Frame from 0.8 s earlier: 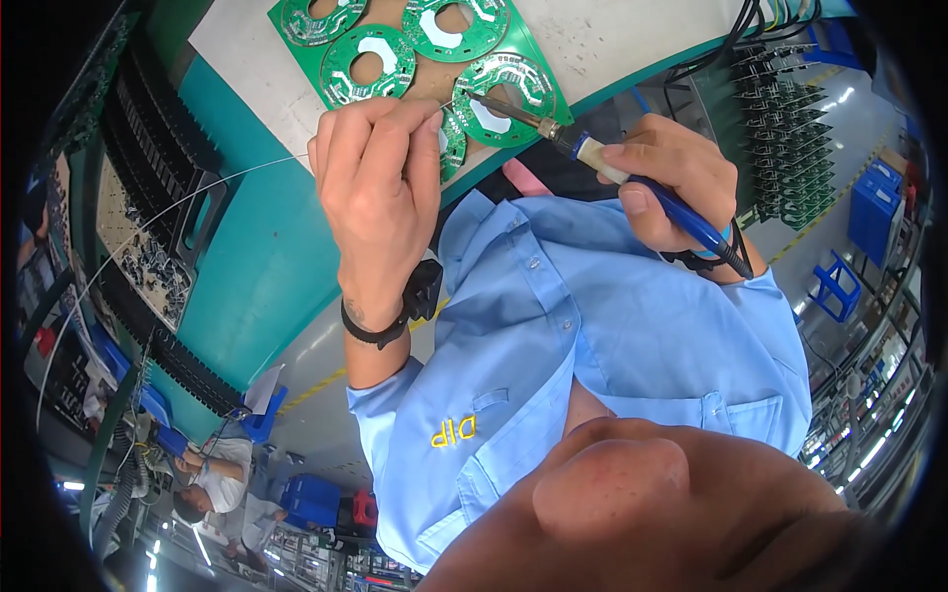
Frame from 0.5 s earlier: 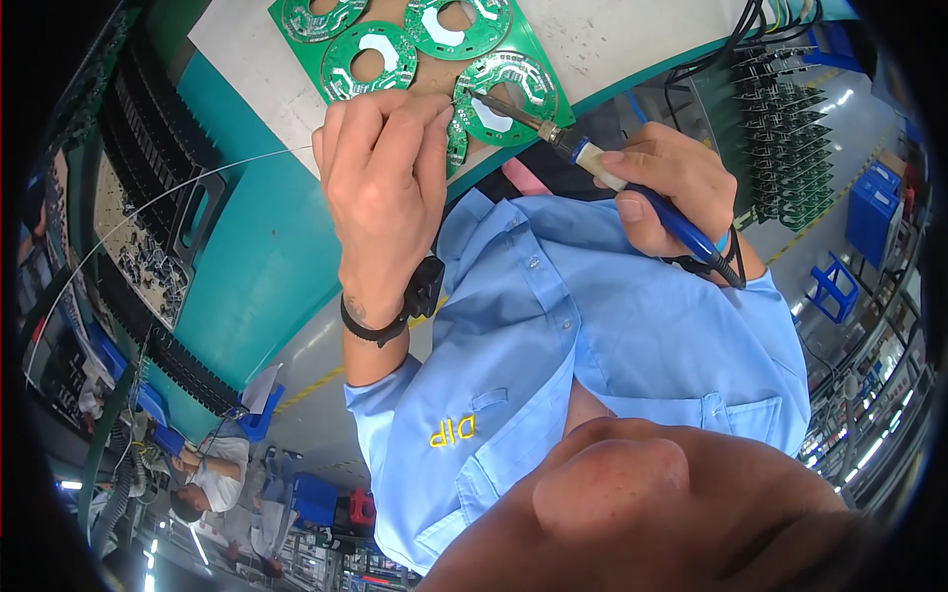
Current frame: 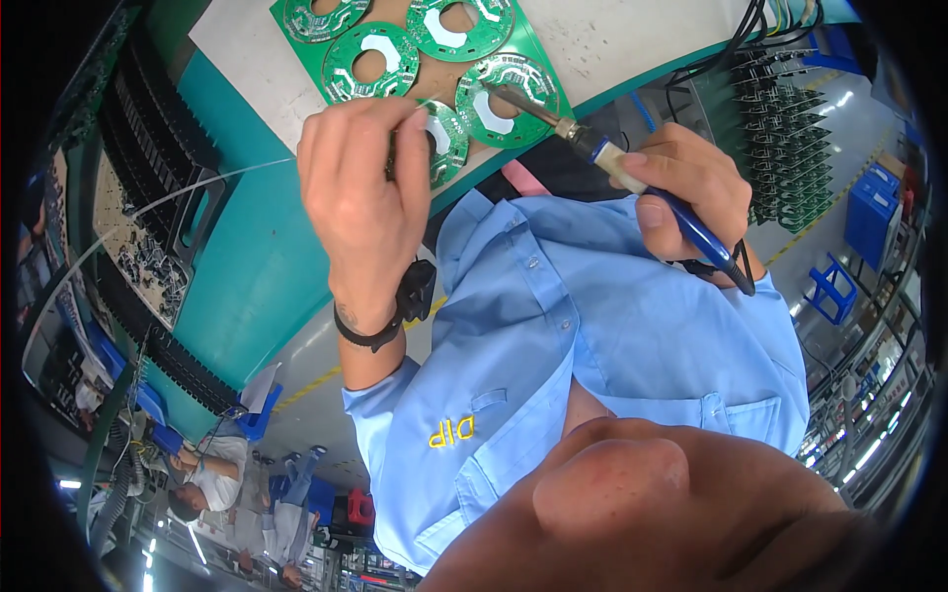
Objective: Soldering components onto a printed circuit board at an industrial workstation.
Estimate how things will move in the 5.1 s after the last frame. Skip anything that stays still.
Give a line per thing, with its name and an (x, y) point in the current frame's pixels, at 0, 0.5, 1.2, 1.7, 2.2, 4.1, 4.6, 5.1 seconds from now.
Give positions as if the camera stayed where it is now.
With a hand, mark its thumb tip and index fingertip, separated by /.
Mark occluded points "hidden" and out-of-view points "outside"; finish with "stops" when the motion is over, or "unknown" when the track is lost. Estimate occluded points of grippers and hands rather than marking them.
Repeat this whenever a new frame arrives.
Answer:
blue-handled soldering iron: (630, 175) (609, 128) (568, 125) (560, 134) hidden outside (634, 94) (606, 151)
thin silver solder wire: (234, 173) (204, 183) (210, 165) (213, 160) (212, 159) (189, 203) (192, 190) (194, 182)
left hand: (418, 116)/(411, 108) (365, 110)/(352, 105) (378, 106)/(374, 96) (384, 102)/(382, 93) (387, 98)/(383, 88) (369, 116)/(361, 113) (346, 93)/(337, 88) (362, 98)/(358, 96)
right hand: (633, 191)/(624, 149) (634, 147)/(615, 107) (579, 143)/(568, 108) (568, 157)/(564, 120) unknown

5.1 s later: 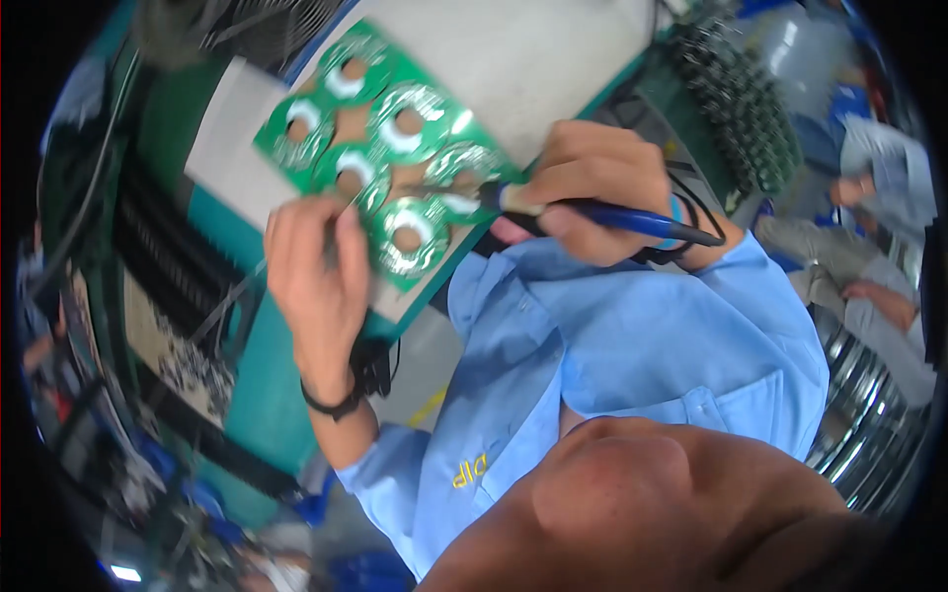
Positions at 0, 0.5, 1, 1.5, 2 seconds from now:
blue-handled soldering iron: (541, 201) (516, 191) (513, 188) (508, 183) (505, 183)
thin silver solder wire: (225, 303) (236, 293) (240, 288) stops
left hand: (343, 209)/(339, 208) (369, 209)/(363, 204) (372, 203)/(369, 195) (370, 201)/(363, 193) (375, 196)/(370, 186)
right hand: (550, 216)/(527, 201) (520, 198)/(508, 179) (516, 201)/(502, 180) (512, 190)/(498, 174) (512, 192)/(500, 174)

